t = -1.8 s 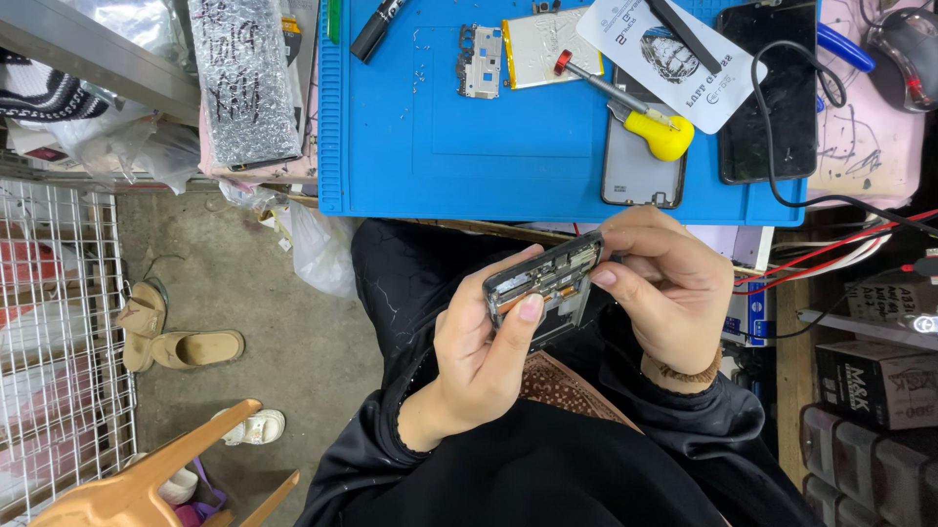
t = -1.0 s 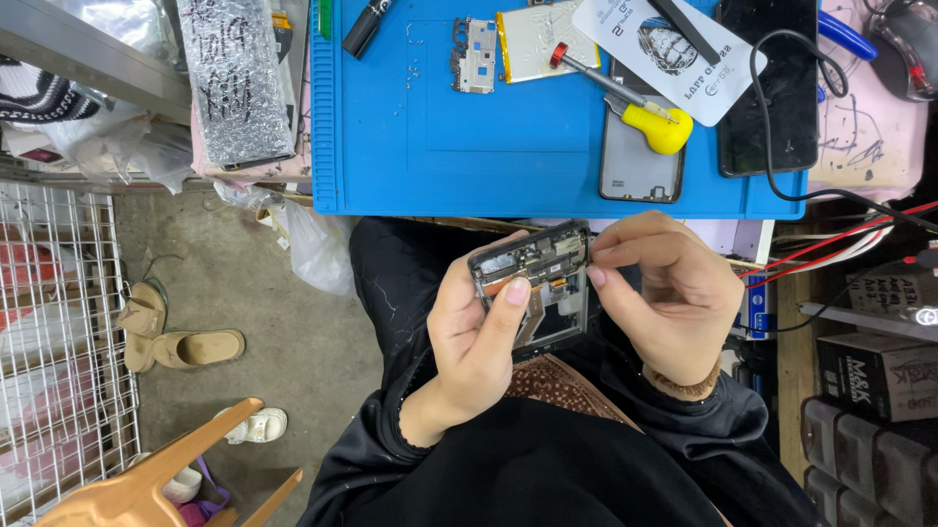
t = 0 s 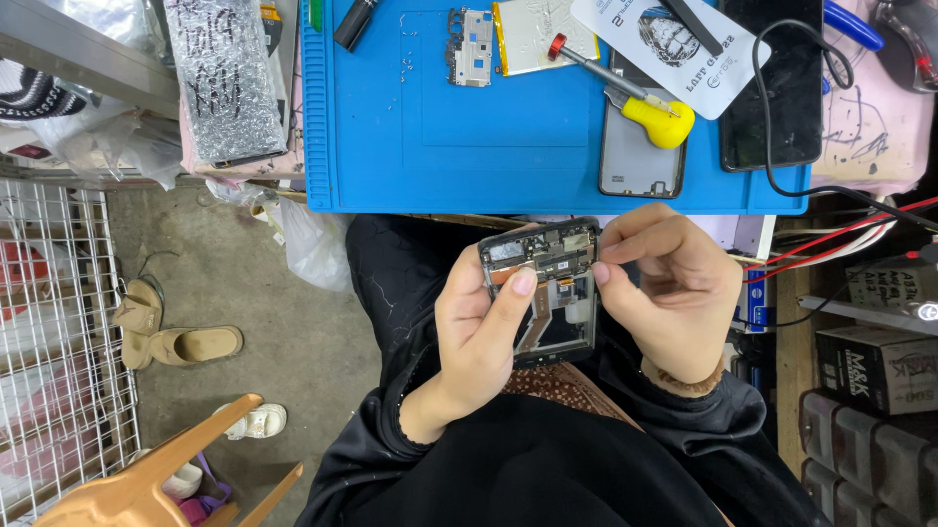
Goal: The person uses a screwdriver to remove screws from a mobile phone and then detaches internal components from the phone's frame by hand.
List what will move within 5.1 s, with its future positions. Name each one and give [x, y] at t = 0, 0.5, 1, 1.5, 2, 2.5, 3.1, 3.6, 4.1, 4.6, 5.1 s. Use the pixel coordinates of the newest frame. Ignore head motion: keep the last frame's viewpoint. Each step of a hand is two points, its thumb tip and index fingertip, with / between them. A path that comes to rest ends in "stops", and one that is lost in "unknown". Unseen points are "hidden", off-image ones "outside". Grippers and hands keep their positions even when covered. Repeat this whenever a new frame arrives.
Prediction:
opened phone frame with orange ribbon cable: [545, 294] [543, 292] [530, 276] [530, 270] [535, 267] [537, 272] [541, 272] [543, 270] [544, 268] [555, 281] [560, 265]
phone circuit board: [547, 258] [543, 255] [528, 235] [524, 226] [536, 234] [535, 234] [540, 234] [547, 238] [546, 236] [559, 258] [565, 244]
left hand: [523, 280]/[531, 248] [519, 276]/[528, 240] [511, 263]/[515, 231] [501, 250]/[500, 213] [518, 262]/[518, 219] [516, 260]/[518, 221] [510, 261]/[521, 217] [516, 267]/[527, 218] [517, 263]/[528, 217] [532, 272]/[547, 237] [551, 273]/[554, 217]
right hand: [597, 271]/[615, 257] [598, 274]/[614, 260] [573, 239]/[593, 225] [547, 254]/[558, 188] [556, 249]/[567, 198] [555, 251]/[561, 199] [557, 254]/[570, 199] [542, 264]/[570, 201] [538, 259]/[560, 201] [565, 253]/[569, 239] [588, 229]/[575, 216]

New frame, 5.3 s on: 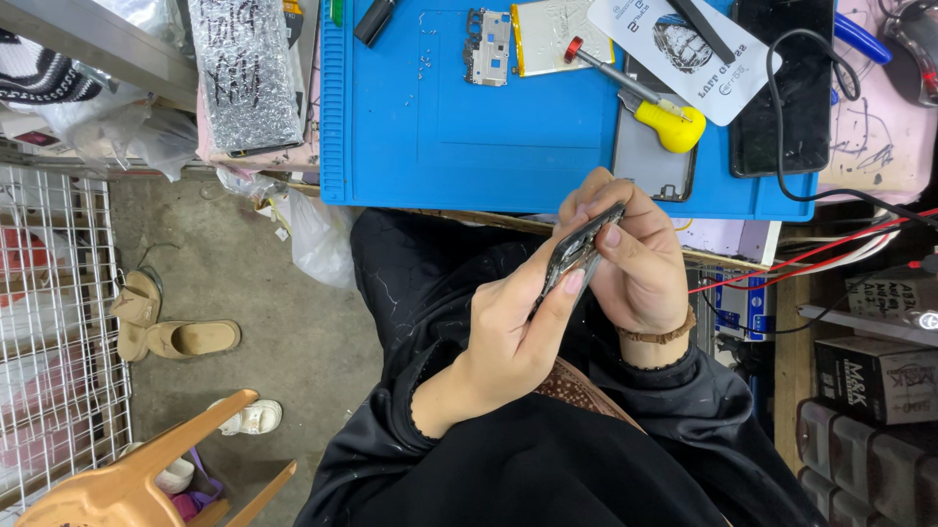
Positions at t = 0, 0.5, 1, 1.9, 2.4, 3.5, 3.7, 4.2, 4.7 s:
opened phone frame with orange ribbon cable: [577, 263] [559, 278] [568, 256] [556, 257] [564, 253] [559, 245] [556, 244] [565, 245] [574, 241]
phone circuit board: [583, 243] [568, 228] [578, 218] [565, 233] [576, 198] [563, 216] [560, 215] [615, 178] [590, 193]
left hand: [571, 275]/[575, 219] [540, 257]/[552, 200] [557, 263]/[566, 201] [573, 286]/[566, 195] [552, 228]/[539, 157] [554, 234]/[529, 142] [552, 230]/[522, 139] [563, 236]/[541, 151] [571, 243]/[551, 159]
right hand: [607, 231]/[596, 228] [568, 254]/[598, 195] [576, 251]/[577, 224] [576, 254]/[579, 232] [597, 204]/[604, 169] [595, 231]/[580, 207] [588, 223]/[578, 208] [639, 194]/[676, 157] [614, 197]/[646, 165]

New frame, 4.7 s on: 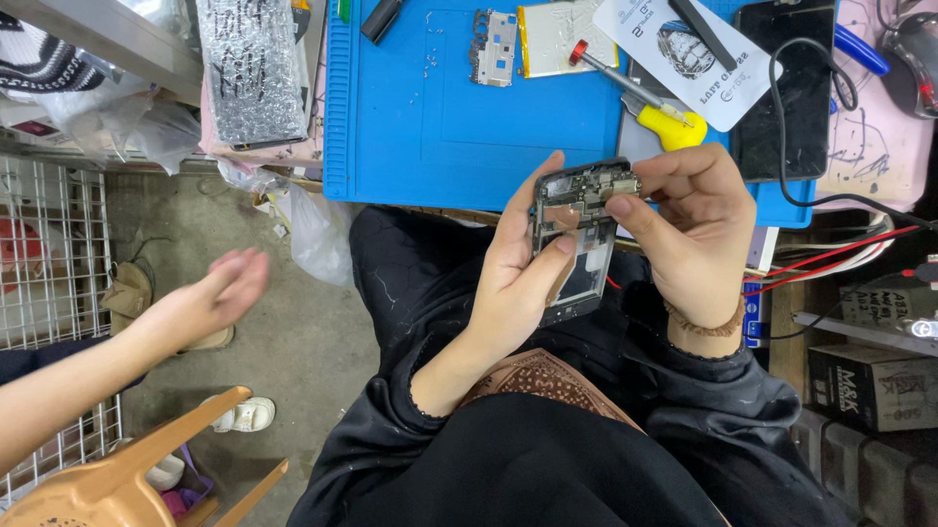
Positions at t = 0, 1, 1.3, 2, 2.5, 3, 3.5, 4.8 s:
opened phone frame with orange ribbon cable: [576, 243] [571, 257] [568, 261] [561, 256] [556, 250] [549, 248] [542, 249] [561, 264]
phone circuit board: [592, 196] [569, 211] [568, 211] [561, 204] [556, 196] [545, 196] [536, 192] [563, 221]
left hand: [573, 244]/[555, 161] [546, 223]/[564, 179] [542, 220]/[562, 179] [530, 212]/[553, 182] [524, 207]/[543, 174] [514, 206]/[536, 176] [500, 205]/[523, 170] [535, 232]/[557, 196]
right hand: [616, 200]/[648, 169] [606, 213]/[614, 189] [607, 218]/[612, 190] [590, 239]/[597, 181] [585, 231]/[591, 166] [573, 228]/[578, 169] [569, 224]/[593, 210] [606, 214]/[596, 186]

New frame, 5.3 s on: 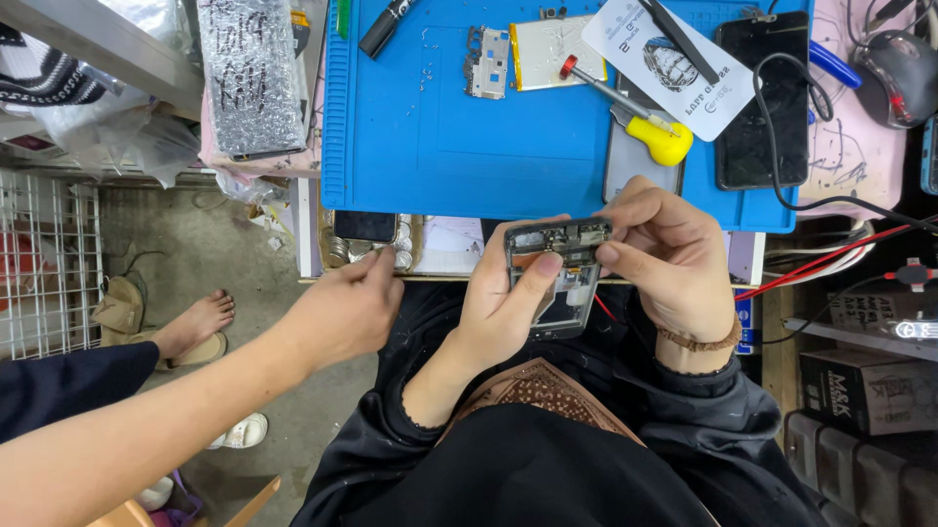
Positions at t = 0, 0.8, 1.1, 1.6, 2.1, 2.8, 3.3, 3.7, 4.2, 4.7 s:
phone circuit board: [564, 246] [562, 236] [558, 238] [555, 236] [551, 239] [551, 248] [559, 249] [560, 266] [587, 232] [579, 234]
left hand: [550, 262]/[559, 230] [550, 256]/[557, 209] [546, 254]/[550, 205] [541, 254]/[549, 211] [531, 247]/[549, 208] [530, 251]/[552, 217] [528, 256]/[558, 232] [557, 275]/[563, 249] [531, 258]/[555, 227] [527, 248]/[546, 238]
right hand: [603, 251]/[607, 231] [581, 261]/[591, 205] [573, 265]/[582, 212] [572, 263]/[572, 212] [572, 265]/[576, 215] [573, 265]/[571, 225] [598, 250]/[583, 214] [591, 265]/[591, 246] [610, 232]/[616, 219] [601, 243]/[607, 230]

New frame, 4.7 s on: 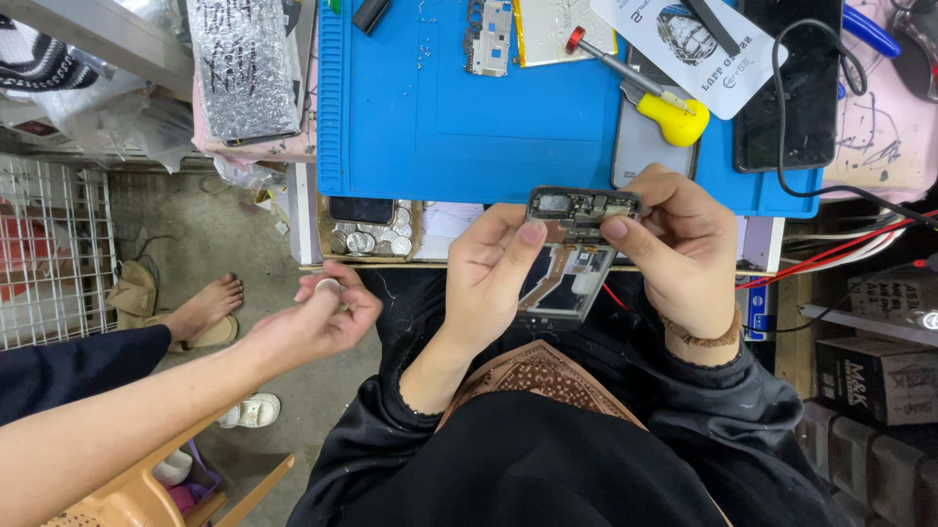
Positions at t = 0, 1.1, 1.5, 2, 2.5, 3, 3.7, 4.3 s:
left hand: [533, 232]/[554, 221] [568, 246]/[576, 208] [578, 257]/[576, 220] [553, 233]/[565, 195] [563, 246]/[565, 189] [565, 246]/[568, 186] [569, 237]/[563, 192] [574, 248]/[575, 196]
right hand: [611, 226]/[618, 213] [612, 221]/[628, 174] [588, 245]/[588, 214] [579, 239]/[584, 197] [580, 223]/[581, 205] [585, 227]/[578, 187] [609, 240]/[587, 186] [627, 251]/[600, 215]

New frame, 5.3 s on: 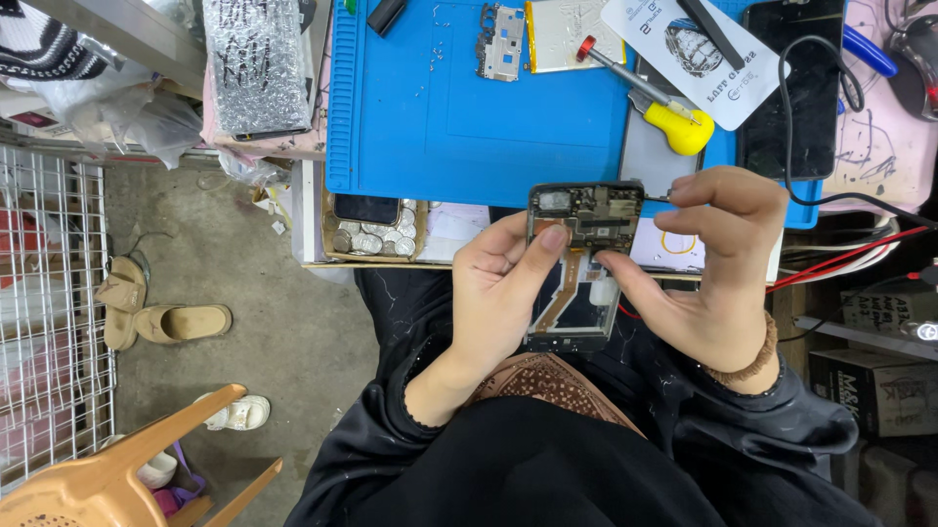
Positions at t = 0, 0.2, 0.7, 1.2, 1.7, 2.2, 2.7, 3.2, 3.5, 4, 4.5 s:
phone circuit board: [594, 217] [585, 210] [592, 213] [593, 208] [596, 221] [599, 228] [598, 234] [599, 238] [601, 241] [590, 245] [581, 239]
left hand: [553, 238]/[567, 213] [542, 232]/[555, 213] [539, 226]/[563, 205] [531, 231]/[561, 206] [529, 229]/[564, 210] [540, 250]/[568, 215] [551, 255]/[577, 225] [557, 260]/[586, 231] [566, 257]/[586, 232] [559, 253]/[575, 235] [532, 244]/[550, 228]
right hand: [603, 253]/[664, 213] [602, 253]/[641, 225] [636, 238]/[652, 182] [643, 212]/[646, 196] [645, 228]/[646, 215] [643, 227]/[647, 202] [630, 234]/[650, 212] [630, 236]/[648, 218] [634, 240]/[651, 223] [618, 246]/[634, 229] [607, 261]/[621, 216]

